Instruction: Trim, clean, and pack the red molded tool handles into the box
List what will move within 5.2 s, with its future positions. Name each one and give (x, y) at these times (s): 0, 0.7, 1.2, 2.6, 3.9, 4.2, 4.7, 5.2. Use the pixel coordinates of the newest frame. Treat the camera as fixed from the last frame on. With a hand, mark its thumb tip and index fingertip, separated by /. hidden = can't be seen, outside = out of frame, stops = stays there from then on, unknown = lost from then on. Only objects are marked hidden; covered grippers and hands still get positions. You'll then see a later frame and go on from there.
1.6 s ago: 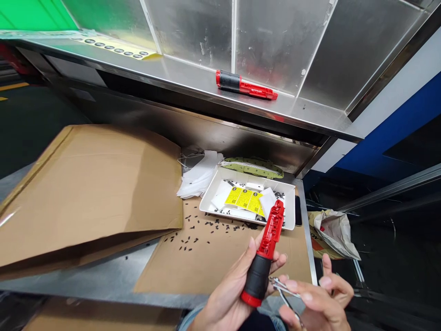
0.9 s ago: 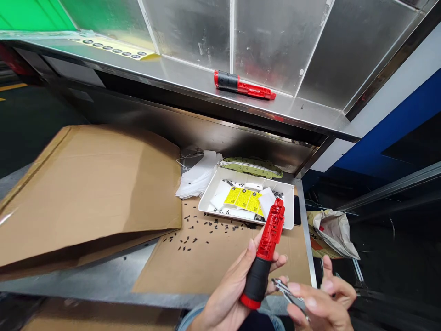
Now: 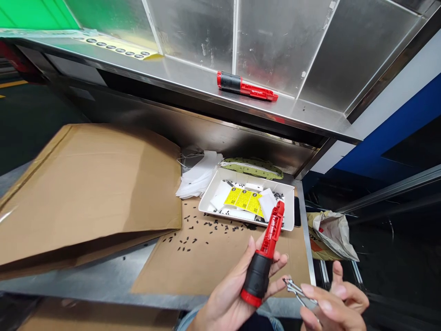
red and black tool handle: (265, 254) (216, 241) hidden (239, 247) (241, 244) (239, 240) (236, 243) (241, 243)
small metal nippers: (298, 291) (254, 246) stops
white wiping cloth: (267, 202) (267, 202) (277, 205) (254, 216) (251, 232) (255, 218) (237, 240) (254, 219)
left hand: (254, 238)/(273, 243) (221, 241)/(214, 226) unknown
right hand: (297, 303)/(312, 309) (264, 222)/(267, 215) (288, 205)/(268, 201) (255, 240)/(241, 225) (258, 241)/(246, 225) (254, 235)/(243, 222) (250, 232)/(241, 221) (255, 230)/(244, 220)

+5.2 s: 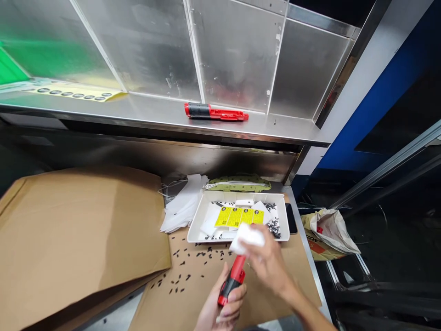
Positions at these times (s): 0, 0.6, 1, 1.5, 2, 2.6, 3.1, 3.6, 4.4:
red and black tool handle: (237, 268) (233, 265) (234, 268) (232, 271) (245, 254) (250, 257) (252, 259) (254, 264) (246, 265)
white wiping cloth: (247, 239) (234, 261) (244, 237) (239, 251) (263, 230) (272, 231) (270, 235) (273, 242) (265, 243)
left hand: (234, 267)/(228, 300) (232, 265)/(227, 301) (221, 268)/(226, 302) (216, 261)/(238, 286) (242, 278)/(233, 246) (247, 282)/(246, 258) (247, 283)/(246, 263) (251, 286)/(248, 264) (256, 280)/(245, 258)
right hand: (250, 250)/(237, 242) (245, 257)/(234, 247) (247, 249)/(237, 237) (247, 254)/(237, 240) (261, 261)/(246, 247) (274, 259)/(257, 244) (271, 258)/(256, 242) (274, 252)/(263, 236) (270, 244)/(258, 230)

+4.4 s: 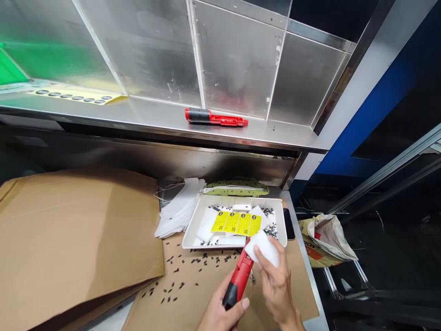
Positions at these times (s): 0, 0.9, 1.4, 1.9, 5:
red and black tool handle: (242, 273) (240, 270) (240, 269) hidden outside
white wiping cloth: (262, 249) (243, 255) (263, 220) (243, 265) (288, 234)
right hand: (266, 250)/(255, 236) (252, 262)/(242, 243) (257, 254)/(247, 236) (252, 271)/(238, 256) unknown

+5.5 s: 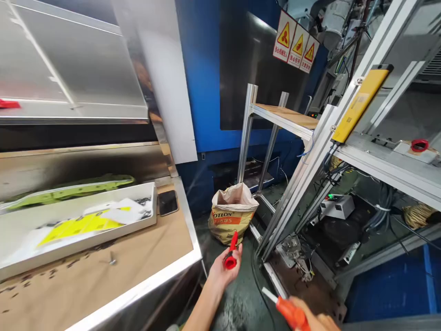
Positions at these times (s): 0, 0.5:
red and black tool handle: (232, 251) (240, 270)
orange air blow gun: (340, 241) (282, 319)
left hand: (232, 244)/(237, 242) (238, 283)/(238, 271)

